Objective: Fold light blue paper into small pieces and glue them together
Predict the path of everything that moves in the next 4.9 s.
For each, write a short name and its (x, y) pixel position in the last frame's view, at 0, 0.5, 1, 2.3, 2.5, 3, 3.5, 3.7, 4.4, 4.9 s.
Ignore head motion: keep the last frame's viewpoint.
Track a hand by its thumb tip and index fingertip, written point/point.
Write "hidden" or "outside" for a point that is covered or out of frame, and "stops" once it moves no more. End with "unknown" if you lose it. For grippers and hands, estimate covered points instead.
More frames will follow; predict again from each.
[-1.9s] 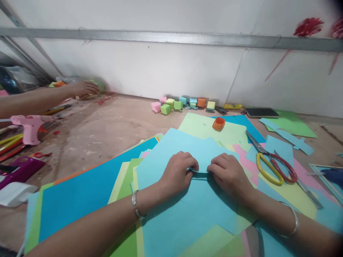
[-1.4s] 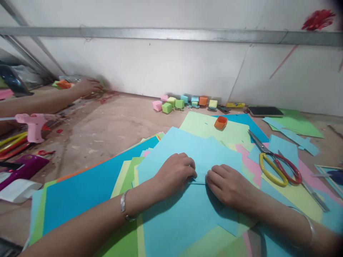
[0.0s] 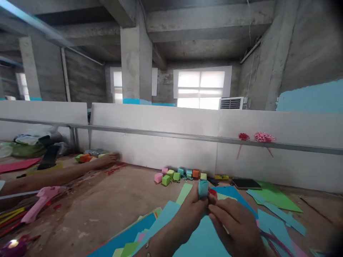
small folded light blue paper: (203, 190) (212, 206) (219, 206) (224, 206) (223, 206) (223, 204) (224, 206) (224, 207) (220, 206) (222, 205)
left hand: (213, 199)/(211, 192) (209, 233)/(221, 213) (216, 212)/(219, 225) (220, 210)/(223, 212) (219, 208)/(221, 211) (218, 206)/(221, 209) (218, 206)/(223, 208) (218, 208)/(223, 209) (214, 202)/(219, 207) (223, 208)/(223, 203)
right hand: (215, 212)/(207, 206) (226, 201)/(216, 195) (227, 203)/(228, 208) (231, 204)/(237, 217) (227, 206)/(231, 213) (226, 207)/(229, 209) (228, 209)/(231, 213) (227, 208)/(230, 213) (224, 208)/(230, 211) (225, 206)/(228, 213)

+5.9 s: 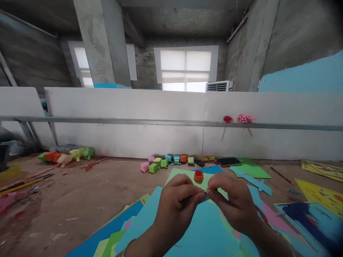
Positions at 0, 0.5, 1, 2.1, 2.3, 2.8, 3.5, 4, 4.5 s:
small folded light blue paper: (205, 193) (200, 185) (200, 190) (205, 166) (189, 175) (199, 183) (199, 191) (201, 190) (204, 192)
left hand: (203, 191)/(205, 197) (196, 182)/(200, 184) (198, 186)/(201, 188) (192, 177)/(186, 169) (195, 178)/(197, 176) (196, 187)/(201, 189) (193, 198)/(202, 206) (189, 194)/(197, 197) (203, 190)/(200, 204)
right hand: (209, 188)/(213, 198) (202, 189)/(204, 181) (199, 190)/(202, 194) (211, 172)/(209, 174) (194, 186)/(192, 186) (215, 182)/(208, 182) (208, 189)/(208, 194) (210, 185)/(209, 194) (212, 189)/(212, 201)

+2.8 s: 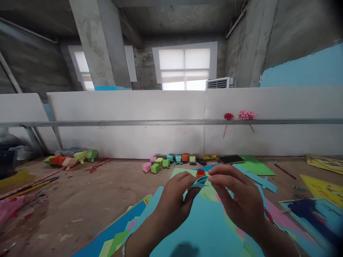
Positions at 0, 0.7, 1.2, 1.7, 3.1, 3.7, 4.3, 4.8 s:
small folded light blue paper: (199, 183) (200, 191) (202, 190) (205, 192) (200, 194) (203, 187) (193, 196) (189, 220)
left hand: (197, 187)/(202, 188) (194, 198)/(204, 206) (190, 194)/(199, 197) (204, 190)/(202, 204) (207, 201)/(205, 195) (199, 189)/(198, 190) (185, 200)/(188, 196) (179, 224)/(185, 231)
right hand: (216, 182)/(208, 182) (209, 189)/(209, 194) (211, 185)/(210, 194) (214, 189)/(213, 201) (210, 187)/(206, 191) (213, 180)/(212, 175) (201, 191)/(198, 189) (199, 215)/(196, 219)

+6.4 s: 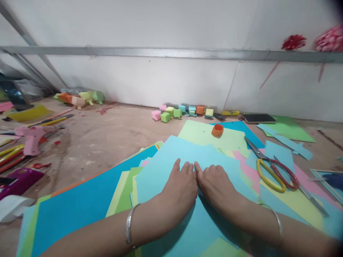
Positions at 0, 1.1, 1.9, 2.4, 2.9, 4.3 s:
small folded light blue paper: (195, 173) (198, 173) (207, 172) (206, 171) (208, 172) hidden
left hand: (192, 188)/(198, 172) (196, 191)/(201, 178) (194, 192)/(204, 176) (191, 192)/(203, 176) (198, 176)/(200, 176) unknown
right hand: (209, 176)/(201, 168) (198, 168)/(196, 173) (226, 137)/(224, 141) unknown

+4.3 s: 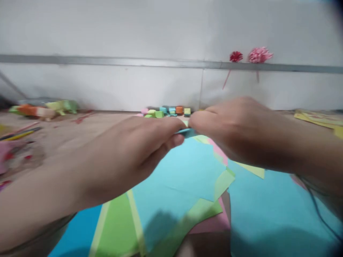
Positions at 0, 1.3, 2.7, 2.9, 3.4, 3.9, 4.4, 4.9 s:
small folded light blue paper: (186, 133) (188, 146) (180, 156) (182, 156) (182, 160) (185, 161) (187, 160) (188, 161)
left hand: (179, 136)/(175, 147) (187, 146)/(186, 154) (172, 152)/(175, 143) (174, 152)/(179, 149) (176, 154)/(178, 152) (181, 156)/(181, 154) (180, 156)/(181, 154) (174, 158)/(179, 156)
right hand: (196, 122)/(209, 138) (193, 140)/(191, 146) (189, 159)/(188, 162) (190, 158)/(189, 161) (191, 161)/(182, 160) (192, 159)/(192, 162) (198, 153)/(195, 158) (203, 157)/(201, 161)

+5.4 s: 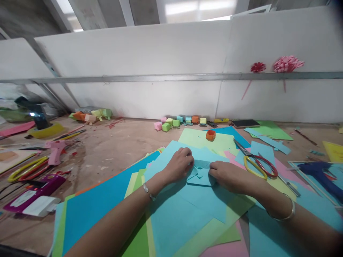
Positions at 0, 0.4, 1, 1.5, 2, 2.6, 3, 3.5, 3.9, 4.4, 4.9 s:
left hand: (189, 165)/(193, 167) (184, 167)/(191, 163) (194, 196)/(188, 177) (191, 179)/(190, 180) (197, 172)/(191, 170) (190, 176)/(182, 172) (184, 175)/(179, 172) (194, 179)/(194, 182) (187, 177)/(180, 182) (188, 169)/(196, 171) (188, 171)/(203, 169)
right hand: (217, 175)/(216, 179) (219, 176)/(216, 180) (218, 179)/(214, 181) (213, 175)/(214, 179) (209, 174)/(214, 174) (217, 176)/(222, 174) (217, 177)/(222, 175) (217, 177)/(221, 174) (217, 177)/(221, 174) (222, 160)/(212, 156) (210, 172)/(209, 178)

